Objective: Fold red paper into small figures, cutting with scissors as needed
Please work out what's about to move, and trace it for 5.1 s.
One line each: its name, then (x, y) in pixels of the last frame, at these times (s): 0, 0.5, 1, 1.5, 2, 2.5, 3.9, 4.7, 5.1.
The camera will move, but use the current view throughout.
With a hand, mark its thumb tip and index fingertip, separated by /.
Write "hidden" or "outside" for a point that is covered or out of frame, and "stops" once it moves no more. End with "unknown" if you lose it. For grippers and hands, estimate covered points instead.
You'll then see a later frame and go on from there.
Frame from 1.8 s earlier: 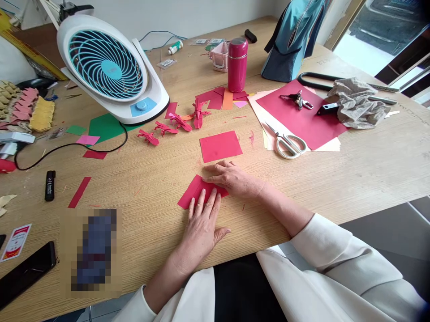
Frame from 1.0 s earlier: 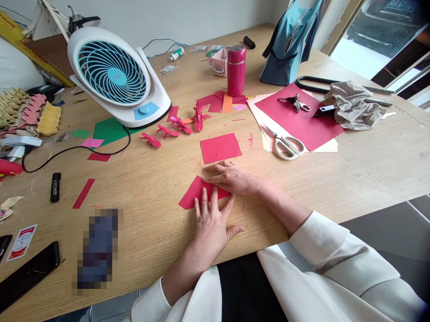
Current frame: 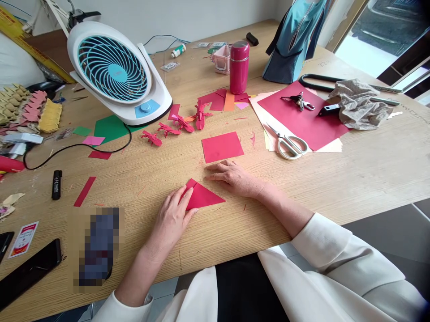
folded red paper: (201, 195) (200, 192) (200, 188) (204, 185) (207, 165) (207, 165) (211, 171) (201, 165) (199, 166)
left hand: (196, 207)/(194, 189) (195, 202)/(187, 186) (198, 199)/(194, 194) (203, 195)/(197, 189) (209, 179)/(209, 177) (201, 174)/(193, 165) (211, 181)/(211, 180) (182, 170)/(181, 177) (201, 177)/(199, 181)
right hand: (216, 181)/(206, 180) (216, 181)/(207, 179) (217, 179)/(209, 180) (215, 177)/(209, 177) (215, 178)/(214, 168) (218, 171)/(225, 171) (213, 186)/(214, 182) (213, 181)/(221, 182) (212, 182)/(218, 184)

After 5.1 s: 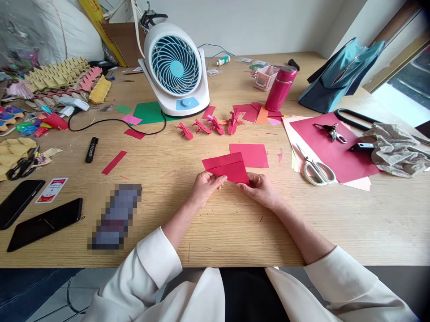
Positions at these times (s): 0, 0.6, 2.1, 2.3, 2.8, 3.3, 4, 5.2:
folded red paper: (228, 166) (215, 159) (237, 194) (233, 192) (230, 202) (231, 205) (230, 206) (222, 198)
left hand: (230, 177)/(224, 181) (218, 170)/(214, 171) (234, 185)/(225, 192) (229, 179)/(222, 189) (229, 177)/(224, 186) (227, 175)/(222, 184) (223, 171)/(220, 178) (220, 172)/(221, 171)
right hand: (237, 184)/(240, 188) (243, 176)/(246, 181) (240, 183)/(236, 176) (237, 185)/(241, 188) (232, 196)/(242, 200) (232, 198)/(245, 202) (231, 200)/(247, 203) (311, 166)/(318, 167)

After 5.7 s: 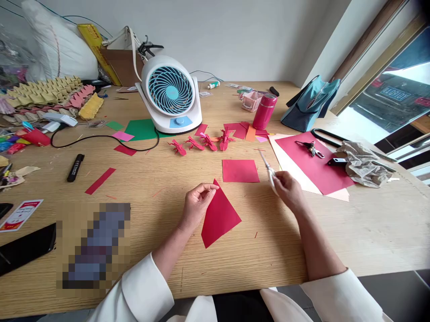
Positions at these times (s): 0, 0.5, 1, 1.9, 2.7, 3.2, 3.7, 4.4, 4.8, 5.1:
folded red paper: (219, 216) (221, 218) (219, 218) (213, 217) (211, 175) (218, 183) (221, 183) (222, 186) (222, 185) (218, 184)
white-handled scissors: (271, 173) (264, 178) (271, 178) (283, 181) stops
left hand: (216, 190)/(218, 190) (217, 191)/(220, 190) (217, 192)/(220, 192) (224, 197)/(224, 197) (190, 174)/(209, 182) (223, 195)/(219, 196) (221, 193)/(216, 197) (209, 184)/(210, 190) (206, 182)/(206, 190) (201, 180)/(204, 186)
right hand: (271, 176)/(273, 178) (264, 182)/(266, 179) (272, 182)/(274, 180) (233, 199)/(229, 189) (230, 188)/(235, 193) (221, 199)/(225, 199) (219, 203)/(227, 204) (220, 203)/(232, 206) (221, 202)/(232, 206) (221, 201)/(228, 204)

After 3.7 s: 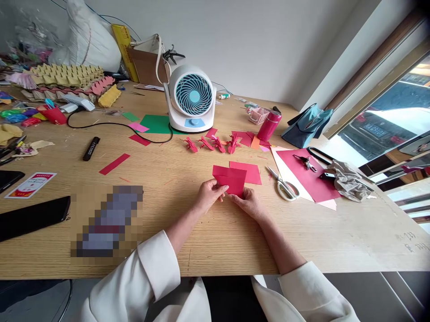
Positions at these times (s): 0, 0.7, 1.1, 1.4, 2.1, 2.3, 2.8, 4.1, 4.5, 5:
folded red paper: (231, 179) (232, 181) (232, 180) (229, 179) (229, 191) (229, 190) (231, 188) (219, 184) (221, 182) (215, 175)
white-handled scissors: (283, 185) (283, 185) (283, 185) (283, 185) (283, 185) (283, 185) (283, 185) (280, 182) (280, 183) (251, 186)
left hand: (231, 186)/(225, 190) (223, 177)/(221, 184) (219, 175)/(217, 183) (216, 173)/(215, 180) (220, 176)/(218, 187) (223, 177)/(220, 185) (226, 180)/(223, 187) (216, 180)/(216, 178) (224, 182)/(222, 179) (218, 176)/(216, 173)
right hand: (229, 195)/(234, 199) (229, 195)/(238, 200) (229, 195)/(238, 200) (230, 195)/(234, 199) (231, 192)/(231, 196) (232, 193)/(231, 195) (234, 190)/(237, 195) (284, 186)/(287, 183) (282, 185)/(285, 185) (249, 188)/(247, 191)

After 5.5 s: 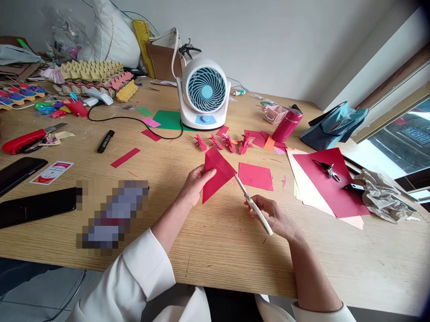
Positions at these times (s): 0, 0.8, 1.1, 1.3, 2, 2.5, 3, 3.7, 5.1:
folded red paper: (218, 172) (220, 176) (221, 176) (221, 176) (221, 176) (221, 176) (222, 177) (224, 179) (228, 187)
left hand: (219, 170)/(218, 167) (223, 176)/(221, 173) (223, 175)/(220, 173) (223, 175)/(220, 173) (223, 175)/(221, 172) (223, 175)/(220, 173) (224, 177)/(222, 175) (226, 178)/(225, 177) (233, 185)/(232, 183)

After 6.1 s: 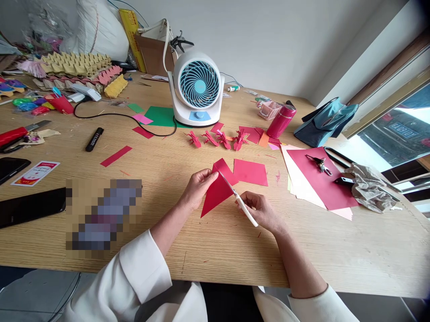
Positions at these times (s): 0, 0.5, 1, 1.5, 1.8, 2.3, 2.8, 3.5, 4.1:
folded red paper: (219, 188) (223, 193) (221, 194) (222, 200) (221, 201) (221, 200) (215, 194) (205, 185) (211, 190)
white-handled scissors: (239, 199) (240, 200) (239, 199) (240, 199) (240, 199) (249, 189) (284, 182) (295, 187) (299, 192)
left hand: (220, 174)/(216, 181) (226, 178)/(219, 186) (226, 178)/(221, 185) (228, 181)/(226, 187) (229, 182)/(226, 188) (227, 181)/(220, 189) (218, 177)/(211, 185) (201, 174)/(203, 163) (210, 181)/(214, 174)
right hand: (235, 202)/(238, 209) (235, 203)/(238, 208) (235, 202)/(241, 209) (234, 201)/(238, 207) (235, 201)/(240, 208) (243, 193)/(248, 198) (283, 187)/(286, 187) (297, 191)/(305, 189) (253, 188)/(256, 174)

